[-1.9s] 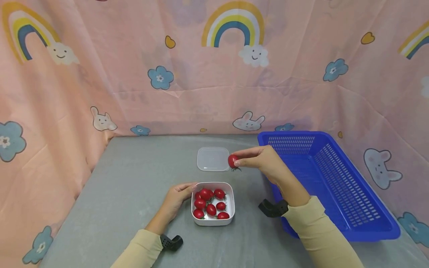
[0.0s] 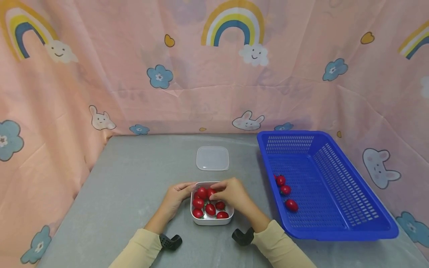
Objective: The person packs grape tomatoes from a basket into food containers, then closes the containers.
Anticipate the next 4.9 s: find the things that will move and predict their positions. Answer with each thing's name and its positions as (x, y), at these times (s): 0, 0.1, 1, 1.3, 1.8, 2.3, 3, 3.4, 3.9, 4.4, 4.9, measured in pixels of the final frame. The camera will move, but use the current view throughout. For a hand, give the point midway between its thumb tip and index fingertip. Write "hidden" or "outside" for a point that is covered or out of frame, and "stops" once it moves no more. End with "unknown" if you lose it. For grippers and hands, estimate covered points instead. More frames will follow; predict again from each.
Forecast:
red grape tomato: (210, 194) (210, 195) (216, 201) stops
right hand: (216, 193) (216, 194) (220, 179) (231, 168) (252, 155) (271, 151) (285, 155) (285, 159) (286, 164) (285, 173) (283, 176)

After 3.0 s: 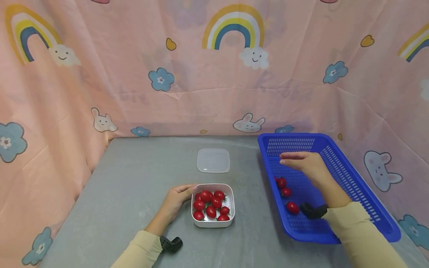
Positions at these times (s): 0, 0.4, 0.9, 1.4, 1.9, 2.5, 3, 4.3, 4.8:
red grape tomato: (282, 182) (282, 182) (282, 182) (282, 182) (280, 184) (285, 169) (271, 160) (215, 191) (213, 200)
right hand: (286, 157) (286, 161) (287, 166) (286, 175) (284, 178) (290, 163) (278, 154) (221, 184) (215, 194)

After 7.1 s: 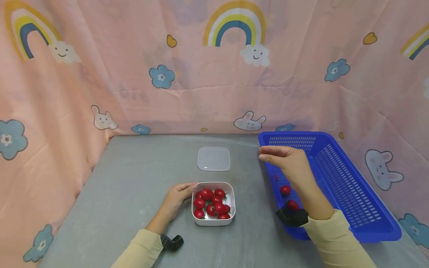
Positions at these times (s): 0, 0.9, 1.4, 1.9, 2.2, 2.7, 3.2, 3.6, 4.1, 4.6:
red grape tomato: (277, 178) (277, 178) (277, 178) (277, 178) (278, 171) (281, 160) (261, 157) (235, 172) (218, 184) (214, 189)
right hand: (265, 151) (281, 154) (281, 163) (279, 170) (277, 173) (283, 159) (266, 153) (240, 167) (222, 180) (217, 187)

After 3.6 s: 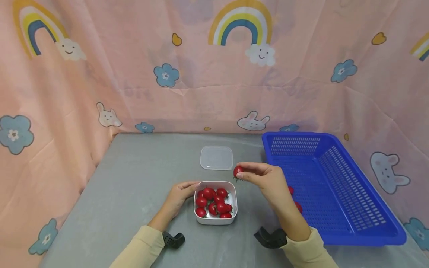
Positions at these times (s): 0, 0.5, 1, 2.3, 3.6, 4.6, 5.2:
red grape tomato: (239, 172) (221, 184) (216, 189) stops
right hand: (243, 168) (225, 180) (220, 187) (232, 173) (290, 164) (290, 182) (292, 187)

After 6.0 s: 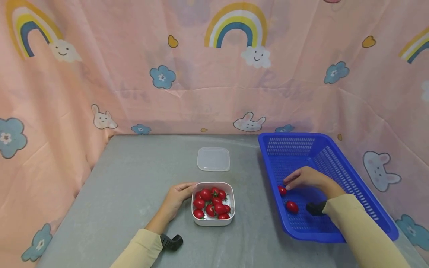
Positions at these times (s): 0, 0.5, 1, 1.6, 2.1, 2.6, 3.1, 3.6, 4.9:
red grape tomato: (282, 191) (283, 190) (284, 179) (269, 155) (238, 173) (221, 185) (208, 199) (207, 205) (206, 213)
right hand: (290, 185) (285, 188) (287, 179) (273, 152) (243, 168) (225, 182) (213, 198) (211, 203) (251, 170)

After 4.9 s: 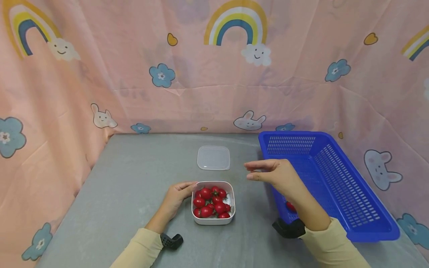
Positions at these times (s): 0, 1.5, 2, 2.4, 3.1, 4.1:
right hand: (251, 169) (290, 181) (288, 191) (289, 196) (294, 201) (291, 198)

